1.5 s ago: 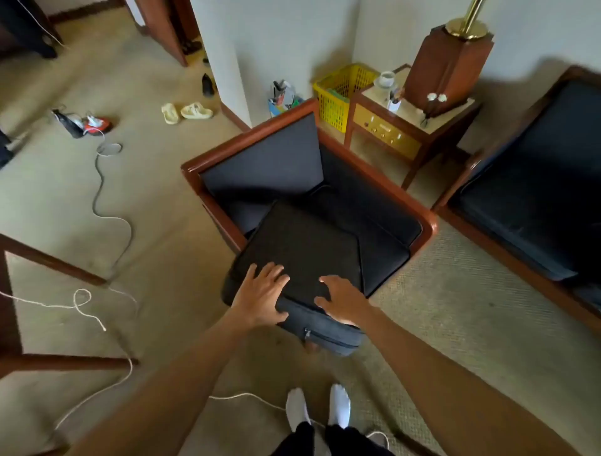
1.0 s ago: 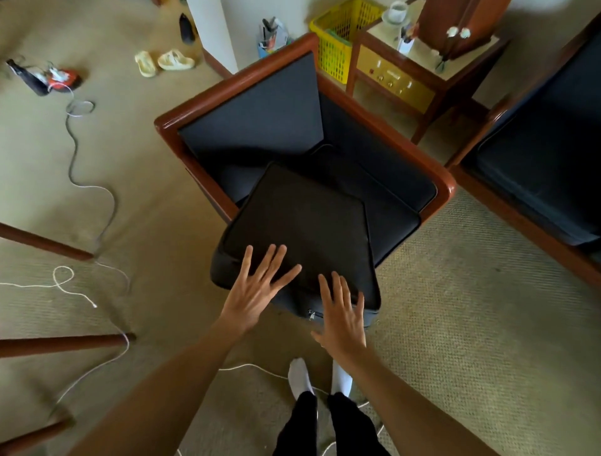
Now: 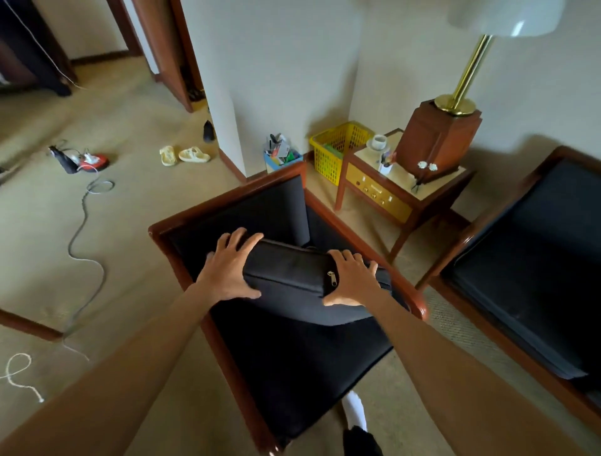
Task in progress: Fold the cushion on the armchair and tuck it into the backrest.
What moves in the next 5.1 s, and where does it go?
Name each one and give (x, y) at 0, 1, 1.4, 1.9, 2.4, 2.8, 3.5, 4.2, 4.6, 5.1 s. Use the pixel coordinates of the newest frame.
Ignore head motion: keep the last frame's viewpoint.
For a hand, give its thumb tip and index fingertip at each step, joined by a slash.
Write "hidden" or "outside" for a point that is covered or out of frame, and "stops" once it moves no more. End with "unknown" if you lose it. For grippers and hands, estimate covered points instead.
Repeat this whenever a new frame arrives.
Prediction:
dark rectangular cushion: (296, 282) (306, 252) (335, 253) (338, 260) (318, 256) (302, 276) (291, 260) (273, 235) (266, 233) (267, 229)
left hand: (259, 294)/(260, 237) (279, 230)/(281, 193) (316, 255)/(305, 206) (299, 274)/(296, 233) (284, 258)/(284, 223) (294, 287)/(295, 257) (261, 280)/(254, 251) (256, 259)/(245, 233) (249, 256)/(233, 227) (244, 247)/(238, 219)
right hand: (322, 303)/(329, 253) (327, 252)/(321, 216) (335, 229)/(337, 190) (340, 257)/(329, 226) (332, 241)/(323, 217) (341, 274)/(325, 252) (320, 255)/(302, 231) (309, 233)/(290, 211) (298, 235)/(278, 202) (291, 234)/(281, 199)

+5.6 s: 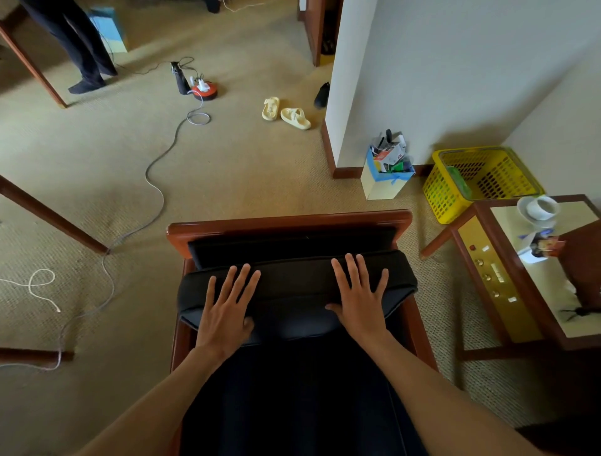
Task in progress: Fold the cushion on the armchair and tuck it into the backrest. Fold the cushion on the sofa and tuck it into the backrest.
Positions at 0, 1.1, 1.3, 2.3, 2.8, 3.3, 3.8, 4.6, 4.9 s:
left hand: (247, 323)/(253, 272) (228, 296)/(233, 244) (227, 298)/(228, 242) outside unknown
right hand: (329, 311)/(339, 262) (346, 294)/(352, 238) (344, 291)/(347, 236) outside unknown

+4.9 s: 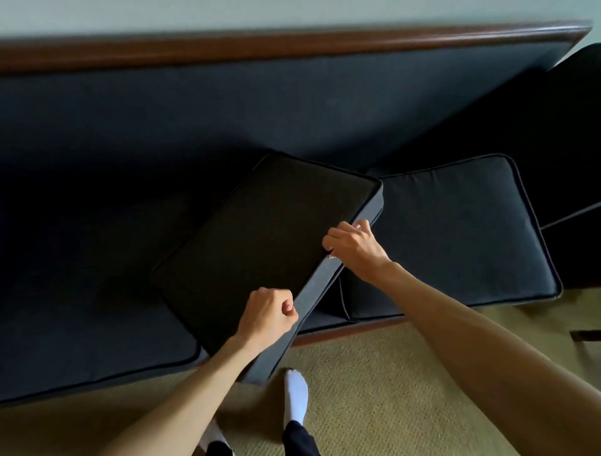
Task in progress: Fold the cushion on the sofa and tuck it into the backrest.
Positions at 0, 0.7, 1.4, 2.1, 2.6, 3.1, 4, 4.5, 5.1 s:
dark rectangular cushion: (270, 259) (246, 239) (237, 213) (101, 224) (90, 200) (94, 184) (103, 168) (124, 175) (124, 175)
left hand: (293, 309)/(287, 316) (139, 243)/(125, 244) (155, 249)/(135, 184) outside outside outside outside outside (385, 144)/(385, 121)
right hand: (338, 254)/(335, 250) (245, 250)/(216, 175) (258, 191)/(228, 141) (45, 208)/(40, 149) (12, 182)/(9, 124) (21, 158)/(18, 92) (57, 111)/(48, 54) (14, 65)/(35, 41) (510, 161)/(494, 128)

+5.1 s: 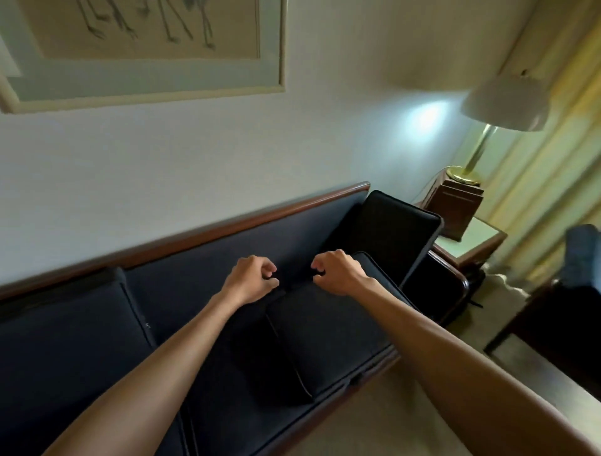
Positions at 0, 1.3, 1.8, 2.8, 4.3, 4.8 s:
dark rectangular cushion: (333, 329) (333, 329) (333, 329) (332, 319) (324, 312) (291, 332)
left hand: (278, 283)/(276, 275) (369, 377)/(359, 364) (357, 381)/(357, 377) (336, 357)/(302, 380) (334, 344)/(327, 308) (300, 342)/(292, 303)
right hand: (315, 277)/(311, 267) (397, 357)/(387, 346) (396, 353)/(388, 346) (385, 322)/(405, 302) (385, 309)/(362, 286) (347, 318)/(325, 288)

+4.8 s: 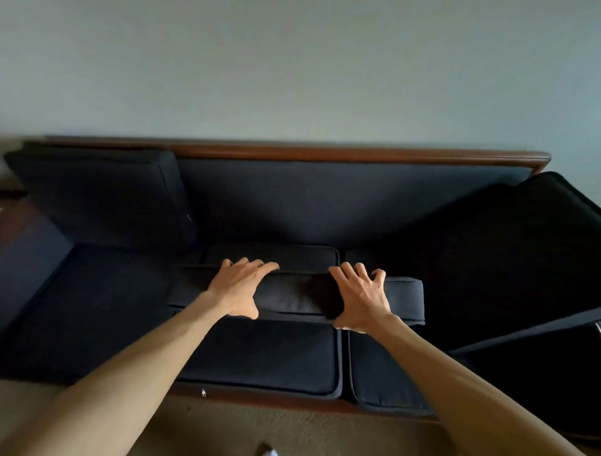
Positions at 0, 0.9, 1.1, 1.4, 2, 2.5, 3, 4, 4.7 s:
dark rectangular cushion: (299, 296) (266, 227) (258, 215) (257, 214) (259, 205) stops
dark rectangular cushion: (512, 263) (512, 263) (512, 263) (512, 263) (512, 263) (512, 263) (512, 263) (539, 266) (509, 235)
left hand: (253, 313)/(276, 263) (226, 217)/(244, 180) (219, 203)/(236, 168) (217, 200)/(234, 168) (225, 178)/(235, 147) (272, 153)/(277, 144) (503, 134)/(511, 131) (599, 251)/outside (540, 232)/(578, 188)
right hand: (336, 325)/(331, 270) (284, 225)/(289, 193) (273, 209)/(278, 180) (266, 203)/(273, 174) (280, 179)/(284, 152) (305, 162)/(307, 149) (549, 164)/(543, 156) outside (571, 254)/outside

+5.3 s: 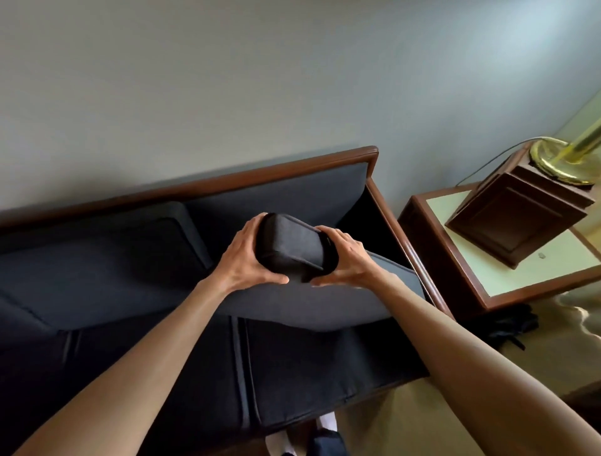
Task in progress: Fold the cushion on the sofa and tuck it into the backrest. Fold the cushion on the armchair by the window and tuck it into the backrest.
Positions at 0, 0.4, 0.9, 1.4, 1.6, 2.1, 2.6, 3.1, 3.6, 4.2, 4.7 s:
dark rectangular cushion: (305, 277) (294, 273) (303, 285) (304, 254) (302, 241) (295, 232) (293, 231) (294, 234) (294, 234) (294, 234) hidden
left hand: (290, 281)/(270, 214) (241, 271)/(232, 223) (259, 316)/(241, 263) (265, 263)/(262, 226) (264, 246)/(263, 212) (261, 230)/(256, 189) (259, 221)/(260, 191) (263, 215)/(258, 191) (345, 119)/(331, 111) outside outside
right hand: (309, 283)/(314, 228) (335, 287)/(333, 247) (336, 292)/(326, 243) (346, 244)/(330, 211) (342, 232)/(328, 198) (332, 212)/(318, 179) (328, 202)/(318, 174) (329, 209)/(321, 176) (399, 124)/(390, 113) outside outside

